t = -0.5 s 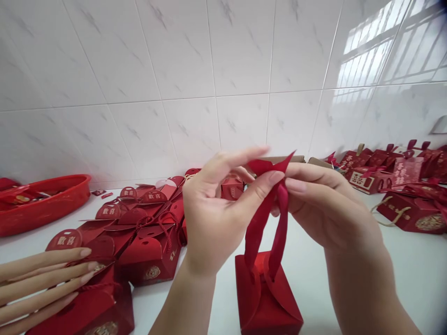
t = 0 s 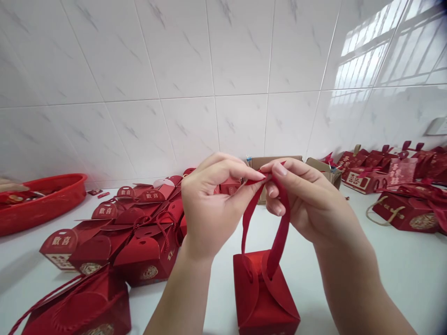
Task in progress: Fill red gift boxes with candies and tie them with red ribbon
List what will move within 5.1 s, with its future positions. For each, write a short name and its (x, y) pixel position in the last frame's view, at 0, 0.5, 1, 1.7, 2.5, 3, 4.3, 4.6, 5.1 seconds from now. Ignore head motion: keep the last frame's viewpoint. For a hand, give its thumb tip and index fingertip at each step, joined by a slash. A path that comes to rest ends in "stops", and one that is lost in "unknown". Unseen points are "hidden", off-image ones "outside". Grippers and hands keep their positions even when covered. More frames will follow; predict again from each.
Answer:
small square red gift box: (265, 294) (265, 294) (265, 294) (270, 331) (244, 291) (246, 301) (257, 312) (259, 311) (255, 310)
red satin ribbon: (267, 191) (262, 202) (263, 199) (267, 233) (239, 266) (245, 277) (262, 274) (260, 273) (242, 273)
left hand: (262, 175)/(263, 182) (255, 196)/(262, 188) (253, 197)/(255, 168) (208, 232)/(208, 202) (159, 273)/(165, 259) (222, 275)/(216, 249) (252, 257)/(246, 256) (261, 257)/(258, 264) (234, 265)/(230, 272)
right hand: (276, 167)/(265, 172) (274, 202)/(267, 207) (274, 194)/(262, 195) (331, 229)/(323, 228) (397, 286)/(402, 293) (283, 269)/(282, 264) (273, 272)/(260, 271) (258, 274)/(259, 273) (249, 277)/(250, 291)

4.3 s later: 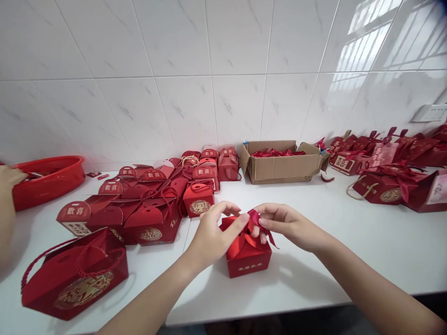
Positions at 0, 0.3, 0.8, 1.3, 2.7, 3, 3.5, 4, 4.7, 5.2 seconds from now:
small square red gift box: (247, 249) (248, 250) (246, 253) (244, 256) (241, 255) (240, 255) (239, 254) (237, 253) (243, 253) (248, 250)
red satin ribbon: (251, 226) (250, 226) (236, 229) (242, 224) (238, 227) (237, 229) (237, 226) (237, 225) (259, 239) (260, 237)
left hand: (244, 215)/(239, 217) (252, 215)/(249, 221) (230, 225)/(226, 232) (248, 199)/(248, 198) (233, 230)/(234, 232) (231, 231)/(233, 232) (230, 224)/(229, 217) (238, 229)/(238, 231) (242, 227)/(248, 231) (243, 228)/(250, 228)
right hand: (260, 222)/(250, 224) (249, 226)/(250, 228) (242, 229)/(242, 240) (239, 235)/(241, 248) (244, 231)/(234, 227) (244, 229)/(239, 230) (238, 228)/(240, 240) (240, 226)/(237, 233) (259, 225)/(259, 227) (254, 230)/(254, 230)

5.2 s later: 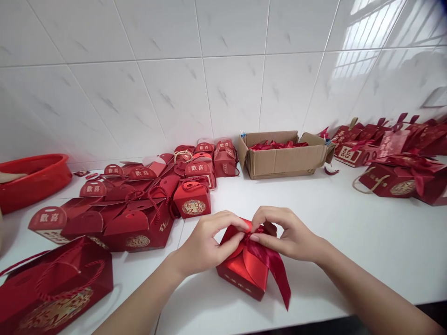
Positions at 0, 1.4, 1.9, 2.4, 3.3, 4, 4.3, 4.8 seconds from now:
small square red gift box: (246, 262) (244, 259) (243, 257) (243, 258) (255, 272) (247, 264) (248, 259) (246, 257)
red satin ribbon: (260, 246) (259, 251) (257, 246) (257, 245) (259, 263) (256, 252) (254, 246) (251, 246)
left hand: (240, 235)/(249, 234) (232, 229)/(244, 220) (233, 234)/(238, 234) (239, 235)/(236, 241) (244, 253)/(245, 254) (234, 237)/(239, 240) (229, 233)/(233, 240) (232, 238)/(235, 241)
right hand: (253, 238)/(253, 237) (267, 239)/(244, 246) (264, 235)/(243, 231) (259, 235)/(248, 231) (261, 252)/(263, 257) (258, 233)/(264, 244) (261, 226)/(266, 239) (260, 231)/(264, 239)

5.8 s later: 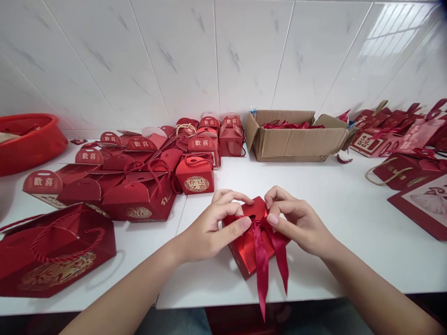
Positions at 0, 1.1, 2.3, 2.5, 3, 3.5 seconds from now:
small square red gift box: (254, 240) (256, 244) (260, 259) (260, 260) (255, 257) (255, 253)
red satin ribbon: (261, 231) (260, 232) (268, 241) (268, 241) (267, 237) (266, 235)
left hand: (250, 223)/(240, 237) (253, 228)/(221, 236) (260, 245)/(223, 242) (261, 246)/(221, 244) (262, 237)/(221, 236) (262, 233)/(227, 241)
right hand: (264, 217)/(277, 235) (266, 216)/(278, 230) (269, 221)/(288, 235) (271, 222)/(291, 234) (267, 229)/(293, 235) (268, 222)/(290, 229)

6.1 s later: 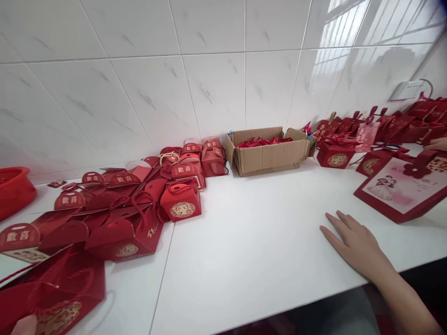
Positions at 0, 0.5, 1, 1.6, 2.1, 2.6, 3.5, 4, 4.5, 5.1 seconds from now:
red gift box with cord handle and gold emblem: hidden hidden (214, 253) (258, 218) (236, 189) (232, 179) (233, 184) (234, 183) (237, 180) (231, 179)

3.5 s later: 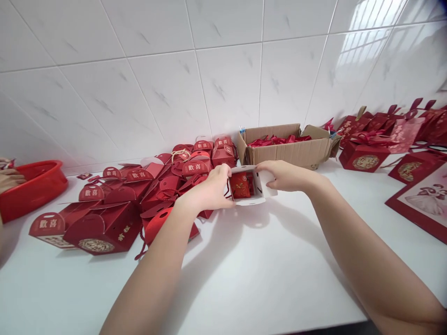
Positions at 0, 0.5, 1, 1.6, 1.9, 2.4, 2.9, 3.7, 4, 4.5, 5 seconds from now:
red gift box with cord handle and gold emblem: (244, 185) (245, 185) (249, 181) (242, 180) (242, 185) (238, 178) (249, 183) (249, 183) (249, 183) (242, 177) (244, 178)
shiny red candy packet: (242, 186) (242, 186) hidden hidden hidden (266, 148) (260, 160) (250, 149) (259, 144) (311, 106) (286, 170)
left hand: (235, 204)/(232, 182) (227, 192)/(243, 180) (250, 209)/(254, 170) (238, 191)/(244, 171) (241, 194)/(249, 175) (230, 185)/(230, 163) (250, 161)/(259, 165) (239, 155)/(247, 165) (220, 139)/(244, 154) (241, 168)/(237, 164) (233, 162)/(236, 172)
right hand: (274, 184)/(256, 178) (270, 186)/(258, 185) (257, 176)/(255, 176) (248, 179)/(247, 181) (246, 180)/(242, 179) (269, 139)/(273, 142) (265, 142)/(256, 144) (269, 168)/(258, 157) (276, 154)/(275, 158) (306, 116)/(306, 123) (308, 137)/(313, 132)

